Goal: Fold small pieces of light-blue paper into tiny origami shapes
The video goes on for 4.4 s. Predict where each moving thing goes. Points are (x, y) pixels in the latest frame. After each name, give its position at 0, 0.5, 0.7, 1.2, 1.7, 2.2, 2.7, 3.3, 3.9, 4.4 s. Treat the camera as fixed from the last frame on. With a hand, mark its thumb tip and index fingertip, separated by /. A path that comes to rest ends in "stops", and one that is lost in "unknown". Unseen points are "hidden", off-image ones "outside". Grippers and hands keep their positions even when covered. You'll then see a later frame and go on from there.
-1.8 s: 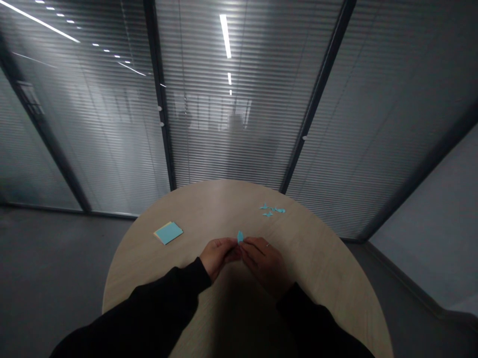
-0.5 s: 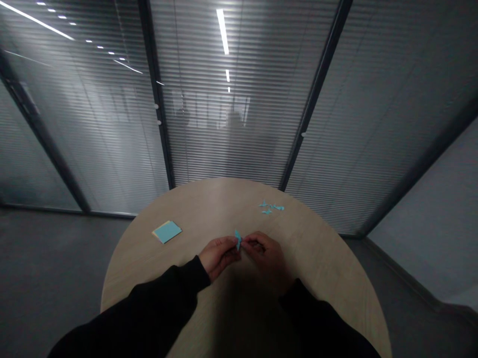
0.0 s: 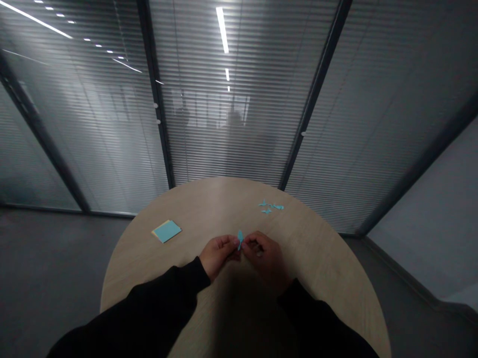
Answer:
left hand: (240, 240)/(240, 247) (241, 241)/(240, 249) (242, 241)/(240, 248) (244, 246)/(243, 245) (242, 243)/(242, 245) (239, 243)/(238, 244) (240, 253)/(242, 253) (241, 243)/(240, 243) stops

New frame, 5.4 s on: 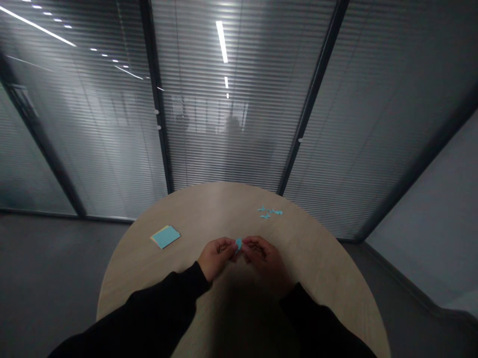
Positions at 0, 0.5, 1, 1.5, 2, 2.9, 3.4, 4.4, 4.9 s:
tiny light-blue origami piece: (239, 244) (239, 248) (241, 254) (241, 254) (243, 254) (241, 248) (242, 250) stops
left hand: (240, 244)/(238, 249) (241, 249)/(240, 249) (241, 256)/(240, 260) (240, 255)/(240, 259) (242, 257)/(240, 260) (242, 250)/(239, 251) (243, 252)/(240, 252) stops
right hand: (244, 246)/(242, 244) (243, 249)/(240, 248) (243, 258)/(242, 257) (244, 254)/(241, 254) (244, 257)/(243, 253) (245, 254)/(243, 257) (245, 251)/(245, 253) (246, 253)/(244, 252) (245, 251)/(246, 255)

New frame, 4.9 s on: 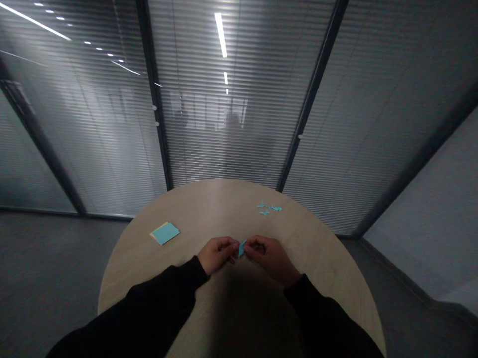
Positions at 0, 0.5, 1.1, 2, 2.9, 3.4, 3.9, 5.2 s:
tiny light-blue origami piece: (242, 248) (240, 251) (239, 249) (239, 245) (276, 211) stops
light-blue paper sheet: (165, 233) (165, 233) (165, 233) (165, 233) (165, 233) (165, 233) (165, 233) (176, 228)
left hand: (241, 245)/(241, 250) (242, 248)/(239, 247) (241, 247)/(238, 246) (237, 243)/(236, 243) (237, 244)/(238, 244) (239, 247)/(240, 247) (226, 244)/(232, 244) (178, 232)/(179, 231)
right hand: (244, 247)/(245, 251) (243, 250)/(242, 251) (242, 247)/(242, 249) (243, 244)/(242, 245) (280, 211)/(279, 213) unknown

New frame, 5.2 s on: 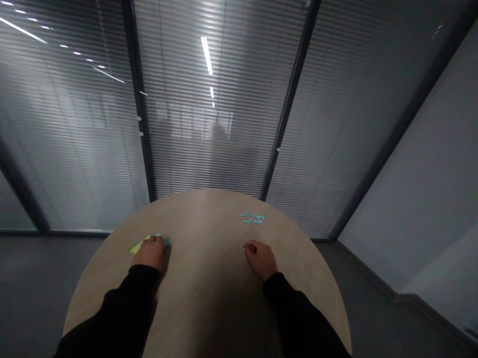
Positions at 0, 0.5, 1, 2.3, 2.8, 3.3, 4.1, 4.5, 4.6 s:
light-blue paper sheet: (159, 241) (159, 239) (162, 237) (228, 249) (228, 248) (223, 247) (222, 251) stops
left hand: (162, 245)/(162, 244) (160, 245)/(162, 249) (163, 240)/(160, 246) (222, 252)/(225, 253) (219, 252)/(224, 250) (223, 256)/(217, 257) (224, 256)/(224, 248) stops
right hand: (249, 249)/(245, 248) (249, 249)/(244, 249) (248, 249)/(244, 249) (237, 250)/(231, 246) (235, 250)/(231, 247) (229, 258)/(228, 253) (227, 254)/(226, 251) stops

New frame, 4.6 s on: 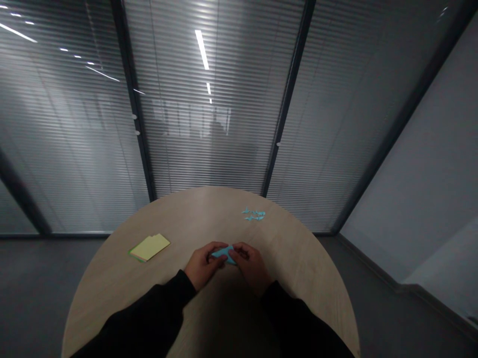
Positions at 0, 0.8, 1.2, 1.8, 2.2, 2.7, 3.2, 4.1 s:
left hand: (226, 257)/(227, 247) (226, 256)/(227, 249) (221, 247)/(219, 240) (218, 244)/(216, 239) (216, 241)/(213, 236) (221, 245)/(220, 241) (222, 245)/(222, 245) (230, 255)/(229, 259)

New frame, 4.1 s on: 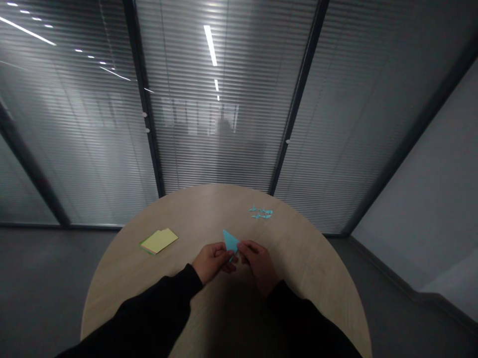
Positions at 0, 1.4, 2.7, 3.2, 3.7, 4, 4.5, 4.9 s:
light-blue paper sheet: (231, 242) (232, 242) (226, 252) (225, 256) (233, 259) (233, 261) (238, 261) (240, 257)
left hand: (236, 252)/(235, 256) (238, 253)/(234, 259) (223, 237)/(222, 243) (225, 242)/(226, 247) (233, 249)/(233, 255) (234, 250)/(232, 259) (235, 253)/(235, 260) (234, 254)/(230, 265)
right hand: (238, 244)/(238, 251) (239, 244)/(238, 249) (233, 250)/(235, 259) (230, 258)/(232, 263) (233, 252)/(237, 257) (236, 252)/(239, 256) (239, 249)/(240, 250) (244, 244)/(242, 250)

